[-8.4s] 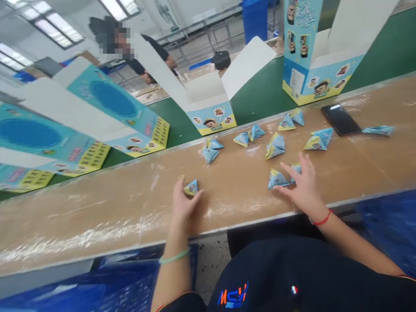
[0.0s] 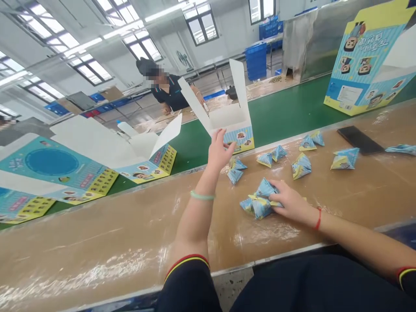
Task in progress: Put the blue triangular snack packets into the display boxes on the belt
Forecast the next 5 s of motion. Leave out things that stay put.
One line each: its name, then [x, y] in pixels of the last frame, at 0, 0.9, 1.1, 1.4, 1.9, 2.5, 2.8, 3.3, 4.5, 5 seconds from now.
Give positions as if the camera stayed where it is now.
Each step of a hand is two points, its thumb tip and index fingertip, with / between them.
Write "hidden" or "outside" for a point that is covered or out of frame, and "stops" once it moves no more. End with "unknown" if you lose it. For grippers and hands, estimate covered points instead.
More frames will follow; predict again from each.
blue and yellow display box: [232, 128] [200, 132] [210, 130] [221, 135] stops
blue triangular snack packet: hidden hidden hidden hidden [285, 197] [326, 185] [325, 187] [328, 184] [334, 174] [369, 165]
blue triangular snack packet: hidden hidden hidden hidden [280, 195] [280, 195] [280, 195] [280, 195] [323, 204] [356, 181]
blue triangular snack packet: hidden hidden hidden hidden [277, 174] [265, 183] [267, 179] [269, 177] [276, 175] [281, 174]
left hand: [232, 145]/[226, 131] [225, 162]/[226, 154] [221, 150]/[220, 142] [231, 146]/[228, 136] [271, 177]/[272, 166] [268, 182]/[268, 181] [270, 182]/[270, 178] [271, 184]/[271, 175] [276, 183]/[276, 172] [281, 181]/[280, 172]
right hand: [272, 204]/[268, 203] [265, 193]/[264, 192] [262, 194]/[259, 187] [267, 197]/[257, 184] [285, 204]/[279, 187] [318, 190]/[323, 177] [330, 187]/[333, 177] [323, 188]/[326, 173] [326, 200]/[328, 191] [348, 176]/[358, 169]

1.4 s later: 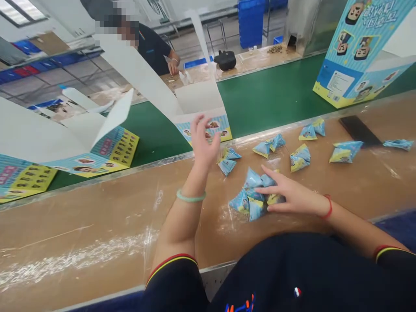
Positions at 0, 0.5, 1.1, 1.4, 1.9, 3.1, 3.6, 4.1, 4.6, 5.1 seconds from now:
blue triangular snack packet: hidden [285, 200] [343, 196] [337, 195] [336, 187] [345, 176] [367, 162] [353, 161] stops
blue triangular snack packet: hidden [285, 205] [285, 205] [285, 205] [285, 205] [315, 200] [346, 176] [354, 174] stops
blue triangular snack packet: hidden [279, 175] [264, 184] [266, 179] [269, 177] [276, 174] [283, 173] [303, 174] [338, 170] [336, 179]
blue triangular snack packet: hidden hidden [248, 189] [248, 189] [248, 189] [248, 189] [248, 189] [248, 189] [248, 189] [274, 169]
left hand: [222, 135]/[217, 120] [273, 179]/[274, 164] [268, 184]/[267, 182] [270, 184]/[269, 177] [270, 186]/[270, 173] [277, 184]/[275, 169] [282, 181]/[280, 169] [292, 174]/[294, 159] [278, 175]/[272, 161] [281, 161]/[279, 157]
right hand: [267, 205]/[255, 188] [286, 211]/[281, 191] [339, 206]/[353, 195] [351, 201]/[359, 190] [334, 195]/[342, 179] [333, 206]/[335, 195] [355, 177]/[368, 170] [309, 182]/[309, 166] [346, 180]/[353, 164] [341, 176]/[342, 159]

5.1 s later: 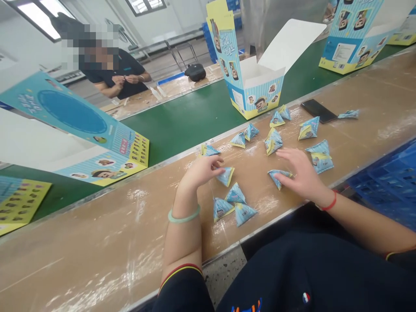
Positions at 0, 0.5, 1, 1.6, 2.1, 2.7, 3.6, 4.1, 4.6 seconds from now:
blue and yellow display box: [255, 88] [255, 88] [255, 88] [255, 88] [255, 88] [255, 88] [255, 88] [243, 95] [238, 101]
blue triangular snack packet: [278, 178] [286, 173] stops
blue triangular snack packet: [226, 177] [290, 140] [301, 150] [293, 160] [303, 152] stops
blue triangular snack packet: [235, 194] [235, 194] [235, 194] [235, 194] [229, 154] [249, 161] [255, 158] [260, 147] [296, 71]
blue triangular snack packet: [244, 214] [244, 214] [244, 214] [244, 214] [256, 207] [280, 182] [261, 160] [263, 156] [297, 48]
left hand: [223, 170]/[223, 165] [243, 167]/[239, 148] [242, 172]/[238, 155] [239, 185]/[236, 171] [237, 162]/[234, 153] [249, 164]/[248, 156] [242, 150]/[233, 138] [234, 114]/[231, 102] [242, 144]/[241, 132]
right hand: [273, 176]/[271, 158] [282, 151]/[284, 135] [309, 155]/[307, 140] [295, 159]/[288, 152] [265, 207]/[256, 183] [292, 181]/[290, 164] [270, 166]/[246, 147] [273, 159]/[260, 154] [275, 116]/[270, 86]

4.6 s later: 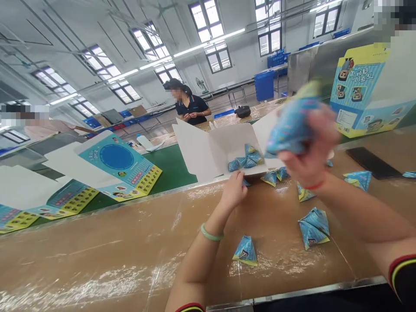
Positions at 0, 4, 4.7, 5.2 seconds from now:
blue and yellow display box: [234, 152] [201, 155] stops
blue and yellow display box: [364, 104] [364, 104] [331, 118] [316, 123]
blue triangular snack packet: [246, 251] [273, 252] [281, 254] [281, 254]
blue triangular snack packet: [312, 234] [312, 234] [305, 248] outside
blue triangular snack packet: [316, 220] [316, 220] [302, 232] outside
left hand: [242, 185]/[245, 173] [285, 255]/[268, 222] [301, 136]/[298, 120] [303, 154]/[304, 143]

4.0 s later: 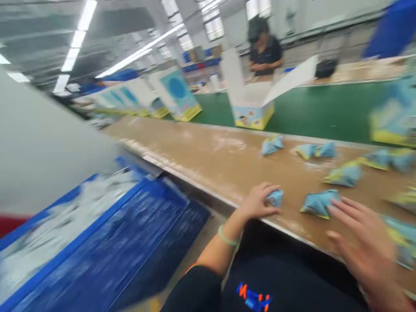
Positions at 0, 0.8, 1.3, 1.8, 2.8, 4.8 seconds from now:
blue and yellow display box: [393, 113] outside outside [401, 106] [375, 105] [337, 101]
blue triangular snack packet: hidden outside outside outside [381, 244] hidden
blue triangular snack packet: [317, 205] [304, 218] hidden outside hidden hidden
blue triangular snack packet: [327, 198] [315, 211] hidden hidden hidden hidden
left hand: [282, 212]/[282, 185] [388, 122]/[402, 98] [370, 148]/[383, 135] [352, 162]/[369, 154] [347, 119]/[361, 98] [284, 214]/[281, 184]

